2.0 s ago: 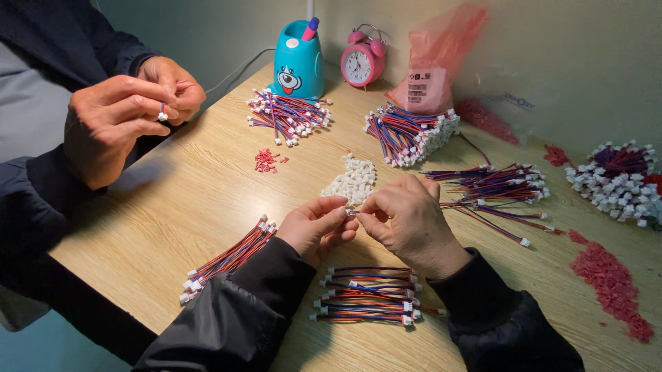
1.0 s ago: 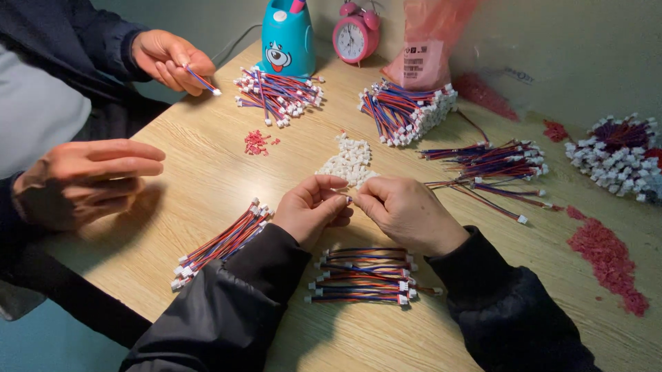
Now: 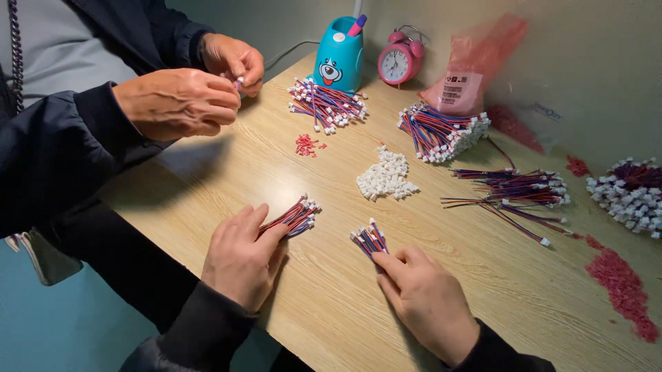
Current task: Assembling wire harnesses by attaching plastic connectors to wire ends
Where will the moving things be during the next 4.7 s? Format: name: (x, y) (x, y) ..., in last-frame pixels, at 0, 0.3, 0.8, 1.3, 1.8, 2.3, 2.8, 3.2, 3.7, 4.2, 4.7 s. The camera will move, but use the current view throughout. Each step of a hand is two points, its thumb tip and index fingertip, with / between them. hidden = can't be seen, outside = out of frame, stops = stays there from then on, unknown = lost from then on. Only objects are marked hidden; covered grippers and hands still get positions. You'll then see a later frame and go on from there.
bundle of wires with connectors on one end: (515, 188) (515, 188) (515, 188) (515, 188) (512, 187) (493, 194) (445, 250) (438, 278) (417, 277) (416, 282) (416, 284)
small bundle of finished wire harnesses: (381, 258) (309, 251) (270, 226) stops
bundle of finished wire harnesses: (281, 225) (272, 218) (258, 211) (252, 213) stops
red and blue wire harness: (514, 222) (514, 222) (514, 222) (512, 227) (495, 244) (495, 244) (495, 244) (495, 244) hidden hidden hidden
left hand: (285, 240)/(285, 227) (273, 224)/(275, 219) (265, 225)/(260, 195) (427, 253)/(436, 236) (403, 246)/(417, 235) (402, 242)/(416, 235) (403, 245)/(412, 222) (395, 314)/(393, 237) (402, 300)/(389, 224) (394, 291)/(385, 224) (406, 285)/(386, 215)
right hand: (378, 278)/(374, 261) (299, 250)/(314, 260) (349, 225)/(340, 207) (521, 238)/(524, 243) (550, 199)/(540, 175) (517, 203)/(488, 180) (471, 265)/(447, 234) (497, 245)/(498, 216) (475, 273)/(460, 243) (474, 267)/(463, 239) (477, 244)/(456, 227)

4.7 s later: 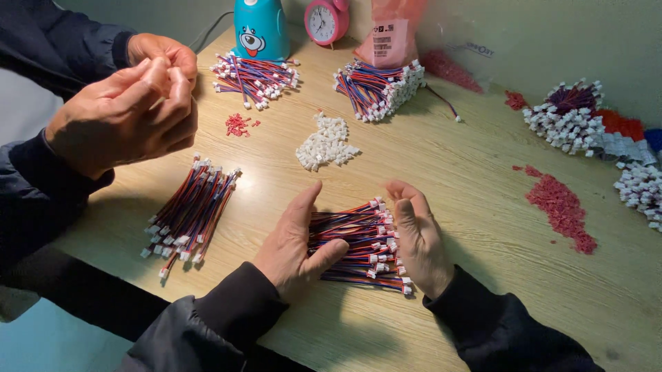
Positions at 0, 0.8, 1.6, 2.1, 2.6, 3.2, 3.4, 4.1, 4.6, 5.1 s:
bundle of wires with connectors on one end: (358, 246) (366, 254) (348, 259) stops
red and blue wire harness: hidden (358, 215) (360, 165) (368, 167) (348, 176) (368, 165) (362, 170) (351, 168) stops
left hand: (347, 249)/(320, 183) (365, 267)/(357, 225) (353, 171)/(347, 134) (355, 171)/(357, 173) (337, 179)/(337, 183) (337, 173)/(338, 177) (339, 176)/(338, 180) (338, 169)/(335, 166) stops
right hand: (405, 196)/(391, 182) (371, 211)/(372, 210) (384, 163)/(382, 145) (381, 162)/(378, 141) (350, 168)/(345, 166) (394, 154)/(387, 141) (374, 154)/(368, 152) (360, 164)/(361, 177) (357, 167)/(356, 175) (357, 166)/(356, 175)

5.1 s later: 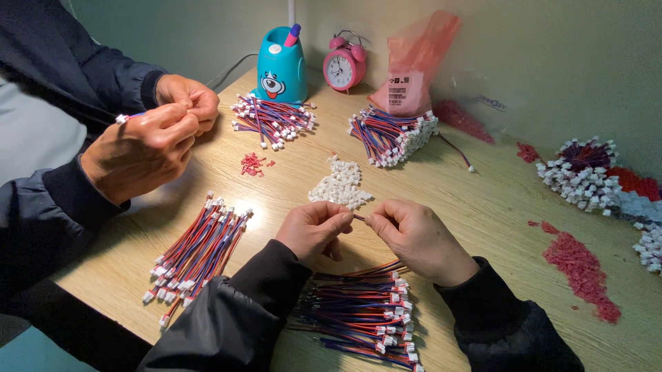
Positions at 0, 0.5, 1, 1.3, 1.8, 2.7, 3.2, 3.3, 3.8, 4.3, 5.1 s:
red and blue wire harness: (362, 218) (366, 216) (354, 238) (374, 226) (391, 218) (363, 231) (358, 234) (356, 233) (356, 233) (354, 235) (352, 238)
left hand: (353, 216)/(350, 217) (352, 212)/(349, 213) (346, 232)/(347, 233) (324, 206)/(325, 201) (359, 213)/(353, 208) (342, 223)/(343, 218) (340, 220)/(342, 222) (338, 220)/(341, 223) (339, 219)/(343, 222) (344, 223)/(344, 224) (344, 223)/(343, 221)
right hand: (372, 217)/(370, 226) (371, 207)/(370, 221) (357, 235)/(357, 242) (373, 226)/(376, 231) (394, 220)/(395, 226) (366, 233)/(367, 238) (361, 237)/(362, 241) (361, 235)/(364, 243) (357, 234)/(362, 241) (355, 233)/(363, 243) (354, 231)/(357, 238)

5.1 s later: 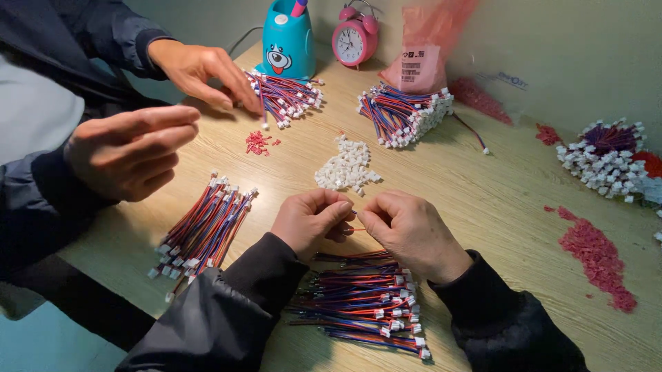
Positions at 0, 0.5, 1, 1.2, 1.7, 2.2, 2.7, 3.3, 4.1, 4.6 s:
small white plastic connector: (352, 211) (354, 211) (342, 207) (342, 207) (341, 210) (342, 209) (348, 209) (333, 221) stops
red and blue wire harness: hidden hidden hidden hidden hidden hidden hidden (381, 252) (386, 245) (393, 233)
left hand: (351, 205)/(350, 203) (350, 208)/(350, 206) (344, 197)/(346, 199) (345, 198)/(347, 201) (342, 201)/(338, 196) (344, 200)/(338, 194) (347, 201)/(339, 196) (283, 198)/(283, 195) (225, 66)/(214, 72) outside
right hand: (361, 213)/(365, 220) (356, 212)/(360, 217) (348, 216)/(349, 215) (353, 213)/(356, 214) (357, 213)/(364, 220) (358, 213)/(365, 217) (352, 212)/(354, 212) (396, 189)/(389, 184) (415, 246)/(418, 241) (421, 250)/(417, 242)

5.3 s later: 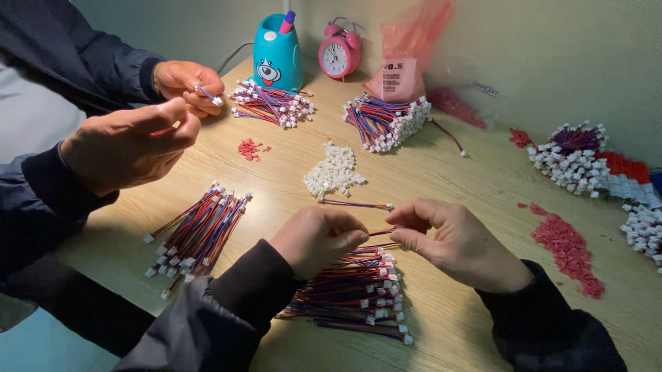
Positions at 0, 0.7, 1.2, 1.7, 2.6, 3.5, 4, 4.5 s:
red and blue wire harness: (381, 231) (347, 220) (345, 214) (343, 208) (343, 209) (348, 218) (349, 213) (340, 206)
left hand: (362, 238)/(366, 233) (341, 224)/(342, 221) (336, 216)/(336, 211) (332, 208)/(332, 207) (330, 206)/(331, 210) (333, 211)/(334, 219) (328, 206)/(328, 208) (328, 204)/(326, 203)
right hand: (392, 235)/(387, 223) (348, 218)/(352, 224) (351, 212)/(355, 219) (346, 202)/(350, 215) (345, 203)/(345, 214) (359, 194)/(357, 204) (352, 198)/(350, 192) (342, 208)/(338, 205)

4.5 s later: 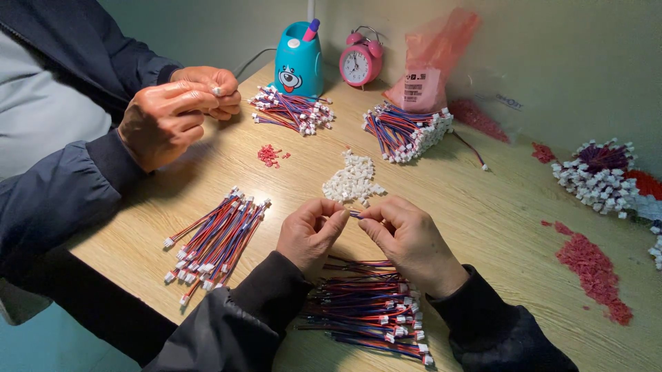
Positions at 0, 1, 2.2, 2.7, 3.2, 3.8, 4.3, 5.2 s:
red and blue wire harness: (360, 216) (356, 213) (358, 211) (392, 202) (376, 210) (363, 218) (405, 187) (392, 199)
left hand: (347, 213)/(345, 212) (339, 211)/(338, 204) (342, 209)/(346, 211) (279, 208)/(281, 215) outside (354, 228)/(354, 224) (360, 228)/(368, 218) (357, 210)/(361, 206)
right hand: (363, 219)/(360, 215) (360, 219)/(358, 222) (360, 218)/(359, 220) (385, 206)/(382, 206) (375, 213)/(370, 215) (372, 221)/(367, 224) (406, 193)/(403, 194) (392, 203)/(389, 202)

